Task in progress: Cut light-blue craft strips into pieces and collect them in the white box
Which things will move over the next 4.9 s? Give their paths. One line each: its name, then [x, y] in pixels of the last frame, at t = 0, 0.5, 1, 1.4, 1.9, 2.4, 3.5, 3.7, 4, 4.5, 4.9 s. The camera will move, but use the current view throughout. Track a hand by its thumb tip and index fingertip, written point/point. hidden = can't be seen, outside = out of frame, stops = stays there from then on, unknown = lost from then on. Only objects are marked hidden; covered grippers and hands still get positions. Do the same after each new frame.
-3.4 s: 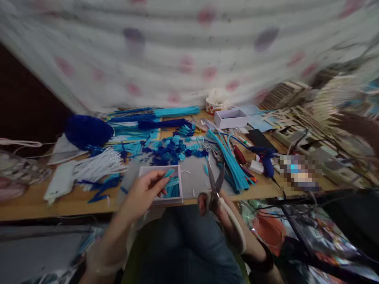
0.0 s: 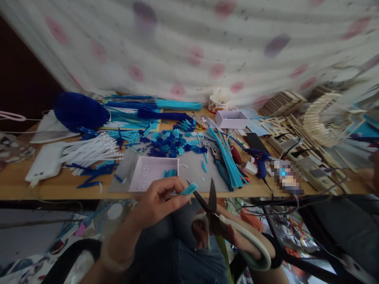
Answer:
white-handled scissors: hidden [206, 213] [202, 210] [208, 197] [214, 189] [209, 191] [213, 171] [220, 166] [213, 180] [193, 177] [193, 180]
bunch of short light-blue strips: [189, 189] [197, 200] [192, 195] [181, 185] [176, 163] [189, 171] [186, 175] [171, 167] [163, 168] [169, 175] hidden
left hand: [191, 195]/[187, 204] [196, 200]/[194, 214] [191, 196]/[190, 209] [179, 187]/[180, 199] [178, 168]/[180, 171] [196, 176]/[191, 174] [189, 181]/[185, 179] [171, 173]/[169, 170] [160, 173]/[160, 171] [167, 178]/[170, 183] [165, 175]/[165, 185]

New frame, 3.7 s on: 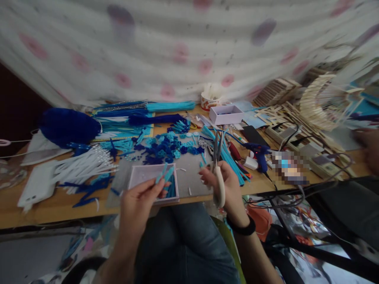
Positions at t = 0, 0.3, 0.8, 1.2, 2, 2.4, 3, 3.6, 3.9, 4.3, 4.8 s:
white-handled scissors: [217, 167] [213, 181] [193, 180] stops
short light-blue strip piece: hidden hidden hidden [164, 180] [166, 175] [192, 159] [198, 159] [202, 171] [152, 164] hidden hidden
short light-blue strip piece: hidden hidden hidden hidden [203, 157] [203, 156] [208, 160] [208, 169] [204, 157] hidden hidden
left hand: [166, 182]/[164, 178] [157, 182]/[157, 179] [165, 185]/[169, 190] [163, 183]/[164, 193] [175, 177]/[175, 178] [198, 162]/[200, 164] [204, 161]/[206, 163] [205, 171]/[204, 168] [158, 168]/[154, 162] [163, 180]/[163, 176] [158, 182]/[161, 179]
right hand: [200, 170]/[212, 173] [204, 180]/[217, 188] [194, 185]/[198, 184] [203, 178]/[198, 179] [201, 166]/[202, 168] [203, 163]/[204, 159] [211, 162]/[211, 159] [206, 173]/[208, 169] [202, 163]/[204, 161] [201, 158]/[202, 156] [191, 163]/[193, 167]

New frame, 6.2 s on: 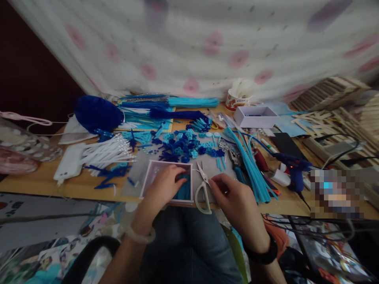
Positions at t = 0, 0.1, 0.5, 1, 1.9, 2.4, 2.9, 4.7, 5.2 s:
few long light-blue strips: hidden hidden hidden hidden hidden [263, 138] [276, 120] hidden [204, 228]
left hand: [184, 178]/[187, 172] [185, 179]/[186, 175] [181, 175]/[188, 174] [181, 179]/[185, 176] [163, 191]/[170, 191] unknown
right hand: [210, 180]/[210, 186] [210, 181]/[210, 186] [213, 182]/[213, 189] [250, 174]/[250, 176] [244, 161]/[249, 162] [263, 150]/[269, 146] [269, 142]/[273, 139] [238, 241]/[240, 244] [210, 231]/[213, 241]

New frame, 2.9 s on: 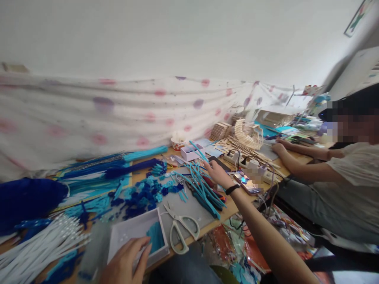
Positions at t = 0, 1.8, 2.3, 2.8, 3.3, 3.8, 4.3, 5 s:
few long light-blue strips: [200, 152] hidden [178, 254] [176, 257] [166, 224] [167, 227] [165, 225] [179, 221]
left hand: [148, 244]/[153, 242] [196, 247]/[201, 262] [173, 238]/[168, 273] [175, 228]/[171, 263] [154, 220]/[158, 217] [154, 222]/[148, 211] [154, 223]/[154, 213] [141, 206]/[139, 202]
right hand: [202, 166]/[204, 164] [203, 247]/[208, 251] [182, 252]/[189, 264] [178, 262]/[183, 270] [171, 229]/[179, 244] [171, 233]/[177, 249] [170, 226]/[172, 241] [188, 220]/[192, 235]

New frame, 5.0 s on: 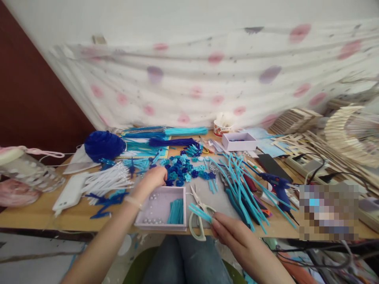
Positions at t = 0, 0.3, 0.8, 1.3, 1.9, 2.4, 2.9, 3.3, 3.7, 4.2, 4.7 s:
few long light-blue strips: [203, 214] [214, 215] [199, 211] [198, 228] [204, 245] [209, 246] [209, 242] [210, 233] [208, 228] [204, 231] [199, 228]
short dark-blue strip piece: hidden hidden [190, 189] [203, 215] [204, 233] [208, 236] [209, 235] [208, 227] [206, 220] [205, 222] [201, 212]
left hand: [171, 178]/[170, 174] [172, 177]/[170, 172] [190, 201]/[185, 203] [202, 237]/[198, 232] [201, 256]/[197, 248] [206, 262]/[198, 246] [209, 256]/[200, 244] [208, 251]/[200, 235] [202, 237]/[199, 233] [204, 242]/[198, 233] [195, 226]/[194, 221]
right hand: [213, 219]/[213, 235] [223, 222]/[231, 243] [209, 213]/[214, 229] [208, 223]/[227, 240] [219, 250]/[237, 264] [224, 249]/[247, 267] [223, 244]/[243, 258] [221, 237]/[240, 252] [217, 236]/[237, 246] [212, 236]/[228, 241] [207, 230]/[222, 234]

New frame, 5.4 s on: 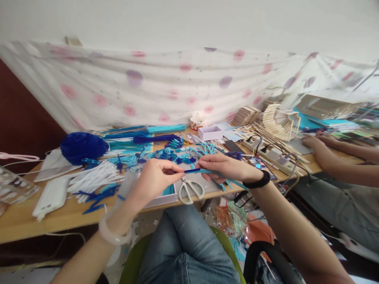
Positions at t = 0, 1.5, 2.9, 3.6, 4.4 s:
few long light-blue strips: [205, 171] [190, 164] [185, 170] [181, 173] [180, 174]
short dark-blue strip piece: [192, 170] [187, 166] [181, 172] [180, 172] [178, 175]
left hand: [185, 174]/[186, 173] [183, 159]/[178, 158] [179, 169]/[170, 159] [175, 167]/[171, 156] [171, 168]/[170, 166]
right hand: [195, 163]/[200, 171] [195, 169]/[197, 181] [190, 176]/[190, 189] [186, 177]/[191, 191] [187, 177]/[194, 189]

